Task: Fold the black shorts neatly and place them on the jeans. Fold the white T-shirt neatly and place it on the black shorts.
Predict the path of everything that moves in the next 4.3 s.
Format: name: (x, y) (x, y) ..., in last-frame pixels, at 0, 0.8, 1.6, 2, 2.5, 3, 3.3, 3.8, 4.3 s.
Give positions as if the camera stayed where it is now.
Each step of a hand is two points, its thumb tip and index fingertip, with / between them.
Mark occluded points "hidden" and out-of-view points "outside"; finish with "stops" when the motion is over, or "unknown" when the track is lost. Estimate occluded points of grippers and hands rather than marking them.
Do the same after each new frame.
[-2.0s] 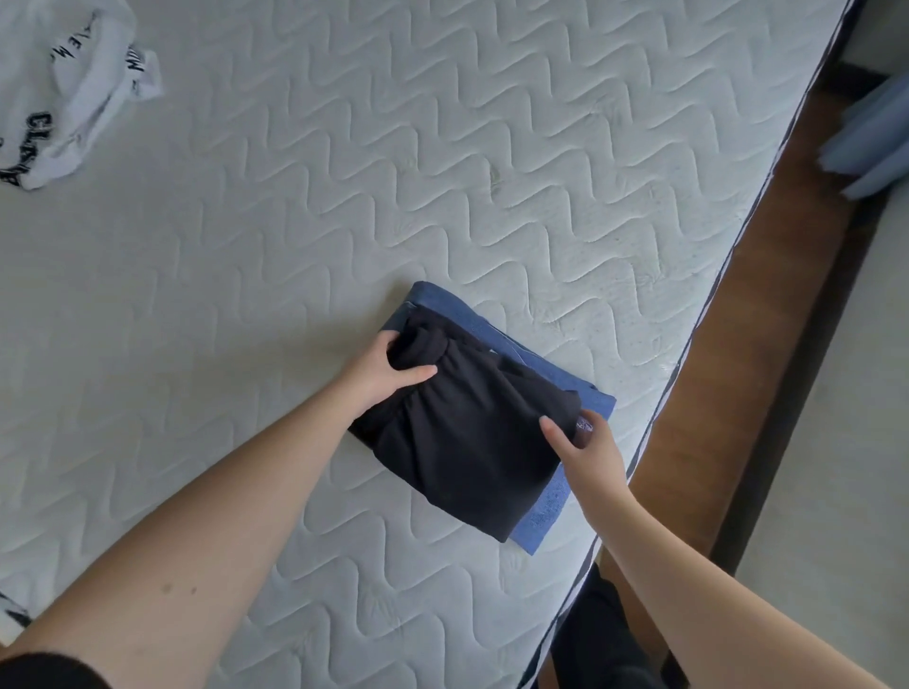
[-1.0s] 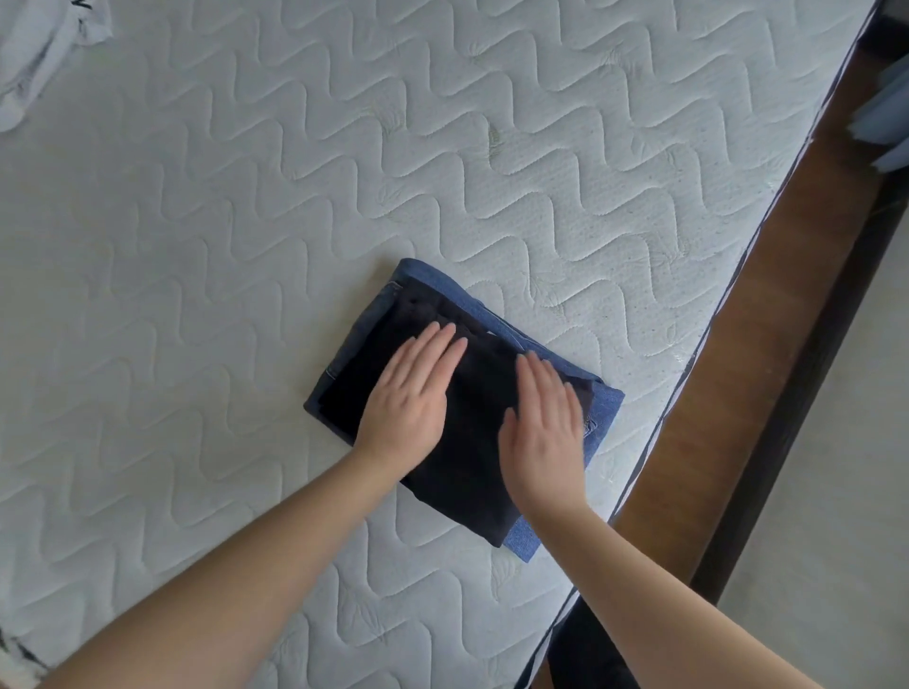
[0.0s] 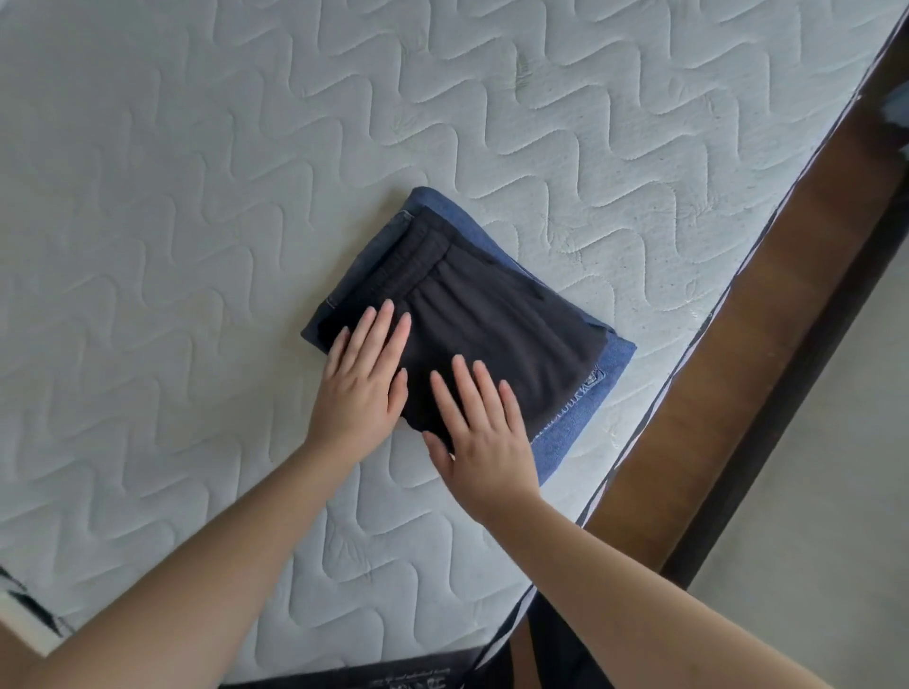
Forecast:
left hand: (398, 367)/(399, 318) (342, 600)/(339, 516) outside outside unknown
right hand: (434, 430)/(447, 375) (462, 636)/(492, 530) outside outside outside outside outside outside outside

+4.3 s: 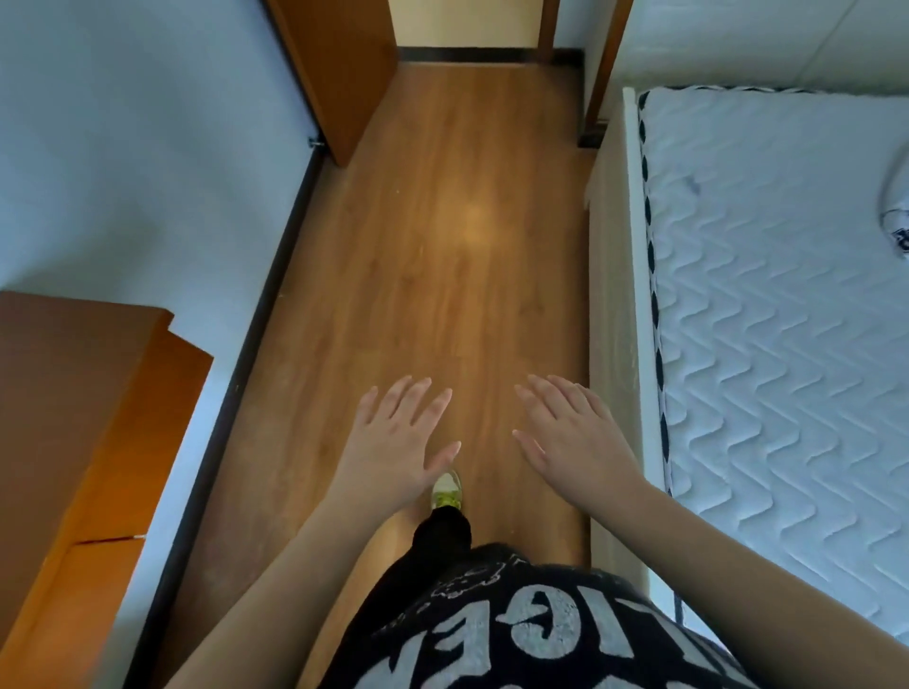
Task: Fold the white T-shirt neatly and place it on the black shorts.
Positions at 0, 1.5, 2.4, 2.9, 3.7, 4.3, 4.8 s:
left hand: (455, 442)/(441, 394) outside outside outside outside outside outside
right hand: (519, 432)/(526, 395) outside outside outside outside outside outside

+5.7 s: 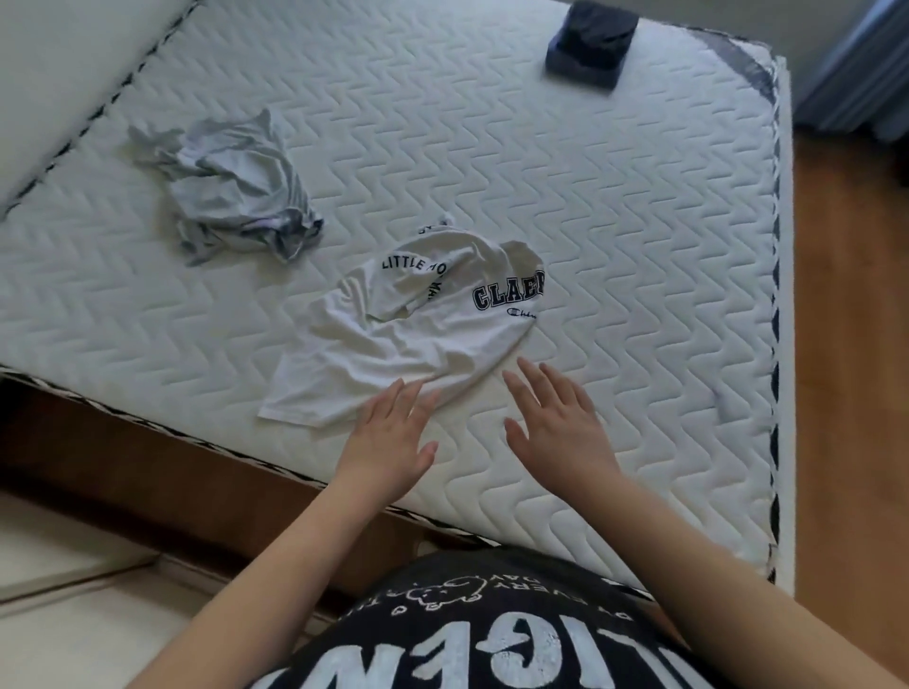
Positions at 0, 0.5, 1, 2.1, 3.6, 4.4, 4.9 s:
white T-shirt with black lettering: (409, 321) (409, 321) (409, 321) (420, 315) (409, 327) (413, 319) (427, 273)
left hand: (435, 437)/(434, 382) (332, 423)/(333, 381) (259, 384)/(273, 355) (298, 352)/(306, 353) (319, 239)/(313, 242) (292, 294)/(300, 295) (277, 322)/(290, 324)
right hand: (508, 419)/(510, 370) (412, 394)/(407, 349) (328, 369)/(334, 334) (333, 400)/(346, 372) (387, 315)/(413, 333) (454, 237)/(426, 226) (477, 98)/(453, 75)

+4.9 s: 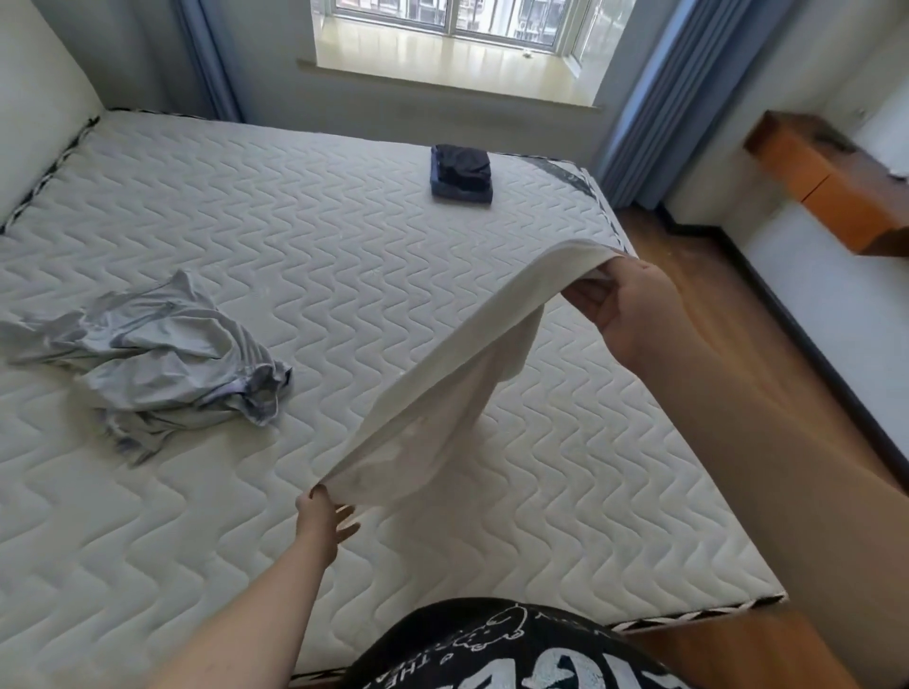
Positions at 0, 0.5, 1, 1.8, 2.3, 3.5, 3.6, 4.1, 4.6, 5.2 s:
white T-shirt with black lettering: (447, 391) (463, 423) (509, 432) (536, 406) (545, 150) (513, 381) (510, 391) (511, 444) (515, 457) (521, 456)
left hand: (327, 493)/(336, 490) (332, 473)/(341, 461) (369, 367)/(385, 362) (420, 306)/(423, 310) outside (387, 471)/(382, 473) (379, 492)/(376, 491) (372, 599)/(364, 605) (380, 637)/(373, 649) (442, 543)/(438, 543)
right hand: (590, 263)/(569, 251) (600, 335)/(593, 326) (692, 401)/(679, 406) (650, 363)/(646, 359) (777, 80)/(782, 62) (645, 478)/(640, 479) (651, 500)/(647, 501) (670, 577)/(675, 584) (672, 594)/(678, 603) (613, 514)/(613, 510)

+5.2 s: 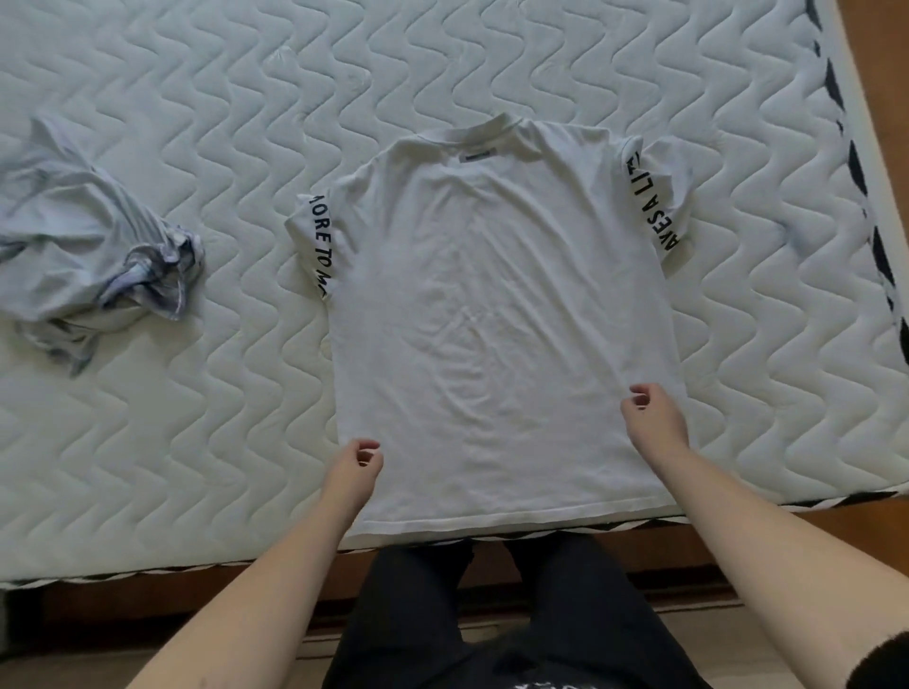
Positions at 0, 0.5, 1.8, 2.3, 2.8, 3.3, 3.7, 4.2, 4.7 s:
white T-shirt with black lettering: (497, 327) (497, 327) (473, 287) (474, 291) (463, 290) (481, 297) (469, 298) (493, 304) (495, 305)
left hand: (380, 451)/(378, 448) (343, 340)/(346, 330) (286, 225)/(279, 227) (282, 283)/(278, 259) (226, 257)/(220, 251) (308, 289)/(304, 289) (275, 289)/(284, 317) (311, 323)/(313, 341) (294, 298)/(286, 301)
right hand: (627, 402)/(631, 392) (459, 318)/(465, 298) (345, 233)/(354, 215) (324, 260)/(329, 236) (314, 266)/(313, 269) (329, 286)/(316, 269) (354, 292)/(340, 280) (334, 300)/(345, 313) (337, 298)/(349, 324)

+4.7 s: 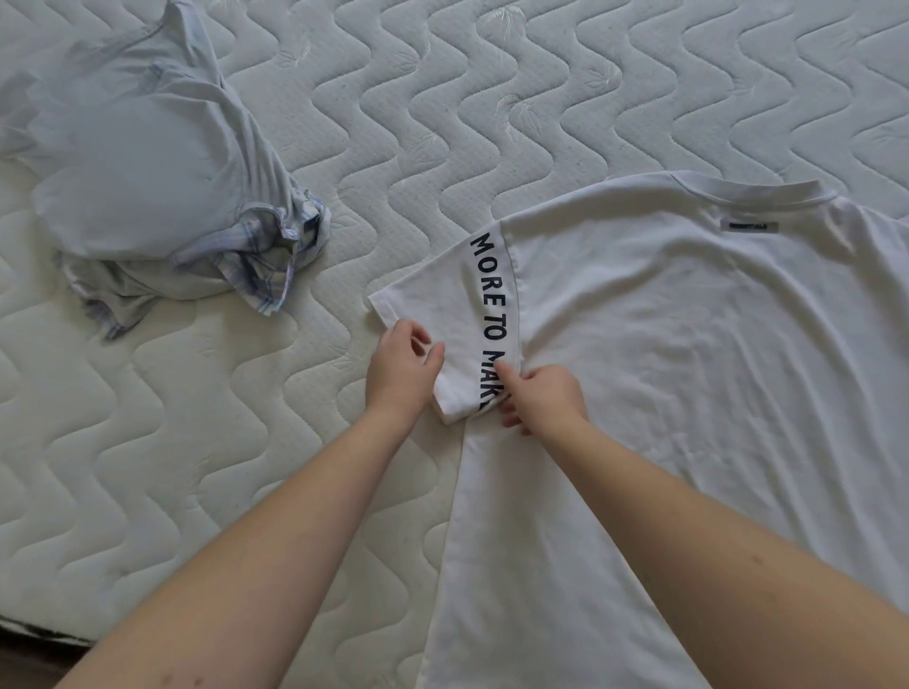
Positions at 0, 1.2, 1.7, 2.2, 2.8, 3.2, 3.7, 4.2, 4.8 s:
white T-shirt with black lettering: (727, 448) (718, 470) (718, 470) (718, 470) (718, 470) (722, 475) (743, 464) (763, 472) (731, 466)
left hand: (441, 343)/(429, 344) (493, 303)/(490, 261) (495, 439)/(499, 395) (562, 450)/(569, 400) (877, 444)/(876, 381) outside outside outside outside
right hand: (499, 362)/(504, 402) (518, 360)/(517, 385) (539, 469)/(551, 421) (631, 465)/(640, 414) outside outside outside outside outside

